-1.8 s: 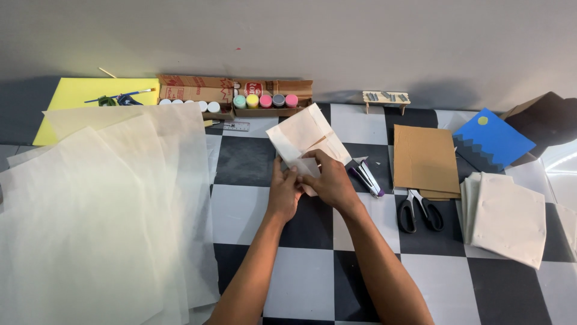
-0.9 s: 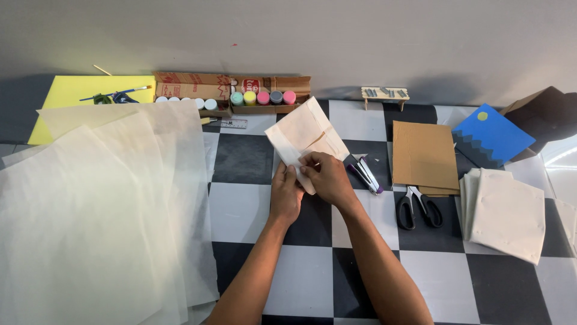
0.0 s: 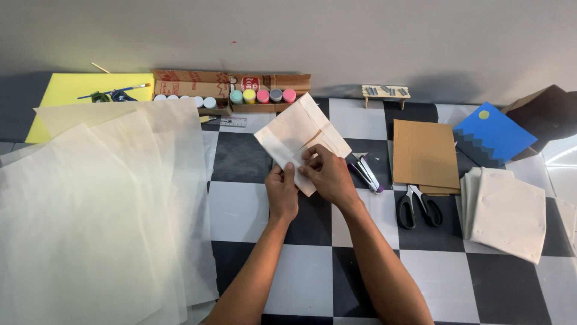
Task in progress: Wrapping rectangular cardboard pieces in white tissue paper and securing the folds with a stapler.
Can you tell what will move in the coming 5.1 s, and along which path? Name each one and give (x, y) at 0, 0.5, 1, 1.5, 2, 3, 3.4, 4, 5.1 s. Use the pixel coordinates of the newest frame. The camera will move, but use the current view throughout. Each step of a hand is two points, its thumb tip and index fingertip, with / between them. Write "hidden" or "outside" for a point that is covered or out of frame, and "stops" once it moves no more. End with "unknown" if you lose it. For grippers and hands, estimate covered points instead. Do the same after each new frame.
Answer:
cardboard piece wrapped in white tissue: (302, 143) (290, 141) (294, 136) (276, 133) (291, 130) (246, 132) (253, 133) (265, 134) (268, 134)
purple and silver stapler: (367, 174) (367, 174) (367, 174) (367, 174) (367, 174) (316, 166) (306, 165) (311, 165) (306, 165)
left hand: (290, 162)/(296, 156) (279, 160)/(279, 152) (293, 164)/(295, 160) (280, 158)/(277, 152) (316, 170)/(312, 170) (281, 153)/(275, 150) (291, 158)/(283, 149) (300, 161)/(293, 156) (305, 164)/(304, 153)
right hand: (303, 172)/(303, 160) (308, 184)/(306, 166) (313, 173)/(312, 161) (293, 172)/(301, 168) (314, 164)/(316, 160) (308, 175)/(310, 153) (301, 173)/(303, 160) (298, 164)/(302, 168) (299, 164)/(305, 179)

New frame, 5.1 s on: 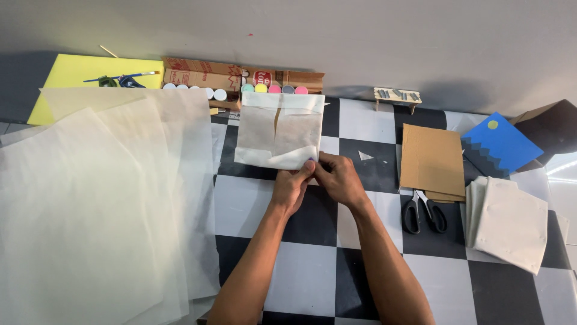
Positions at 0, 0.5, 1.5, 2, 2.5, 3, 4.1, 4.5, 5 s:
cardboard piece wrapped in white tissue: (279, 131) (307, 123) (297, 124) (281, 122) (288, 126) (289, 127) (294, 130) (296, 132) (312, 125)
purple and silver stapler: (318, 164) (329, 159) (350, 150) (336, 167) (315, 179) (313, 179) (310, 176) (311, 177) (319, 171)
left hand: (315, 163)/(314, 152) (304, 161)/(296, 143) (301, 155)/(299, 150) (285, 148)/(280, 144) (292, 148)/(293, 155) (292, 149)/(289, 161) (312, 151)/(309, 157) (311, 149)/(310, 152) (310, 150)/(303, 146)
right hand: (309, 163)/(314, 178) (339, 155)/(343, 173) (326, 154)/(334, 140) (334, 146)/(320, 155) (307, 156)/(300, 169) (304, 155)/(300, 169) (306, 156)/(304, 175) (305, 158)/(304, 178) (318, 151)/(312, 172)

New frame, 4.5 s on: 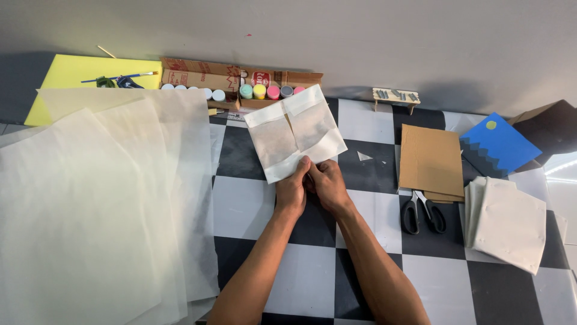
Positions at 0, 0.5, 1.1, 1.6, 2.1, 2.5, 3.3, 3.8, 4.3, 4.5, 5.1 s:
cardboard piece wrapped in white tissue: (295, 133) (311, 126) (303, 123) (316, 176) (312, 183) stops
purple and silver stapler: (310, 178) (317, 172) (381, 153) (382, 162) (381, 163) (382, 175) stops
white tissue paper sheet: hidden hidden hidden hidden hidden hidden (127, 210) (126, 206) (128, 205) (131, 207) (140, 210)
left hand: (310, 150)/(309, 153) (309, 151)/(302, 146) (294, 149)/(281, 139) (290, 162)/(276, 144) (285, 168)/(273, 142) (228, 162)/(234, 153) (140, 206)/(127, 197) (142, 205)/(127, 196) (146, 205)/(127, 195) (136, 206)/(126, 198) (155, 213)/(158, 204)
right hand: (304, 158)/(303, 179) (316, 151)/(311, 173) (374, 151)/(385, 146) (372, 162)/(389, 155) (370, 157)/(390, 151) (271, 149)/(260, 149) (157, 217)/(170, 206) (155, 211)/(177, 196) (164, 200)/(169, 200) (173, 198)/(176, 197) (175, 194)/(180, 197)

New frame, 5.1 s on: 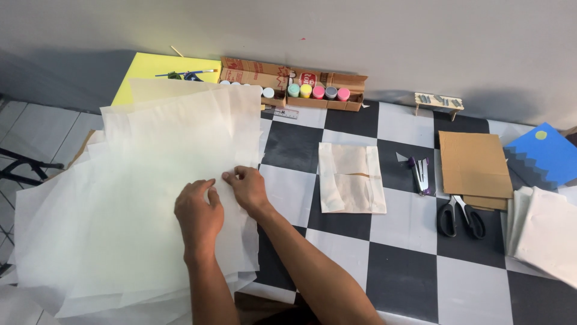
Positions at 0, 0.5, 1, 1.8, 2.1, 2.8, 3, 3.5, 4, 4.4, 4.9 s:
cardboard piece wrapped in white tissue: (352, 178) (352, 178) (348, 180) (454, 143) (376, 171) (357, 190) stops
white tissue paper sheet: (197, 187) (274, 182) (299, 186) (329, 188) (358, 192) (355, 193) (355, 193) (355, 193) (353, 193) (354, 200) (352, 209)
left hand: (211, 189)/(212, 182) (283, 196)/(274, 178) (306, 201)/(297, 176) (337, 203)/(330, 177) (321, 184)/(325, 170) (314, 190)/(317, 173) (315, 191)/(318, 177) (317, 192)/(325, 180) (340, 209)/(345, 197) (341, 208)/(345, 198) (346, 208)/(346, 198)
right hand: (225, 176)/(228, 180) (318, 159)/(318, 167) (361, 172)/(377, 166) (475, 147)/(491, 141) (404, 169)/(407, 157) (378, 187)/(388, 171) (381, 188)/(388, 174) (395, 166)/(400, 157) (371, 120)/(376, 97) (381, 133)/(379, 131) (375, 202)/(372, 201)

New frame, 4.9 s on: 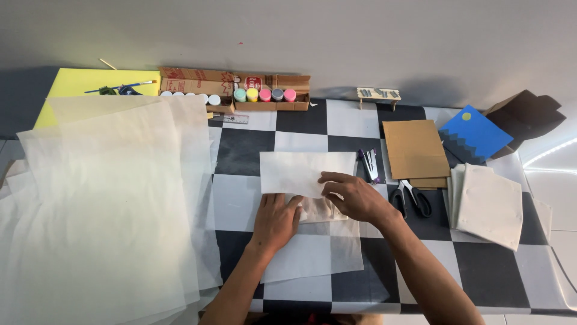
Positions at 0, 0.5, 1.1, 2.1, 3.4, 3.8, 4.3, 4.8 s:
purple and silver stapler: (370, 166) (370, 166) (370, 166) (370, 166) (370, 157) (354, 134) (324, 145) (327, 144)
left hand: (302, 208)/(302, 197) (298, 209)/(290, 204) (299, 208)/(298, 201) (298, 167)/(290, 162) (293, 164)/(291, 156) (293, 156)/(296, 143) (301, 155)/(309, 146) (300, 153)/(311, 148)
right hand: (329, 197)/(326, 197) (324, 199)/(322, 200) (308, 182)/(301, 172) (300, 192)/(296, 163) (360, 164)/(380, 161) (350, 144)/(352, 129) (321, 157)/(328, 143) (325, 156)/(331, 142)

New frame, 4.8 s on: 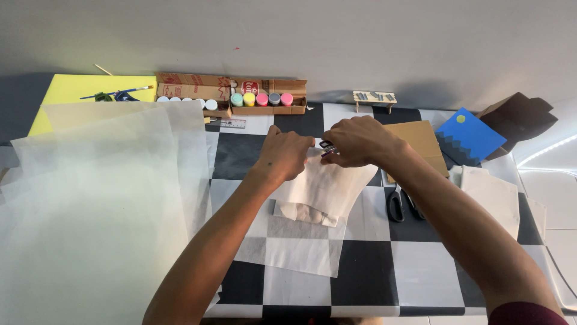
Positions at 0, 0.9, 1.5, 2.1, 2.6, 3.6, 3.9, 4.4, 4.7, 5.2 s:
cardboard piece wrapped in white tissue: (311, 187) (313, 191) (300, 181) (303, 182) (302, 183) (300, 182) stops
purple and silver stapler: (328, 149) (325, 158) (350, 139) (350, 144) (359, 153) stops
white tissue paper sheet: (304, 206) (305, 209) (299, 202) (300, 204) (298, 206) (297, 206) (296, 206) (296, 186) (295, 183) (294, 181)
left hand: (301, 157)/(312, 152) (305, 163)/(313, 155) (276, 158)/(273, 145) (290, 185)/(286, 171) (303, 223)/(291, 181) (298, 219)/(300, 191) (309, 216)/(297, 195) (300, 206)/(299, 198) (293, 188)/(297, 177) (283, 183)/(292, 173)
right hand: (326, 160)/(331, 146) (325, 164)/(326, 157) (344, 146)/(350, 135) (344, 151)/(349, 132) (322, 227)/(321, 199) (322, 268)/(323, 253) (323, 251)/(330, 255) (318, 188)/(317, 188) (326, 184)/(326, 182) (323, 177)/(324, 174)

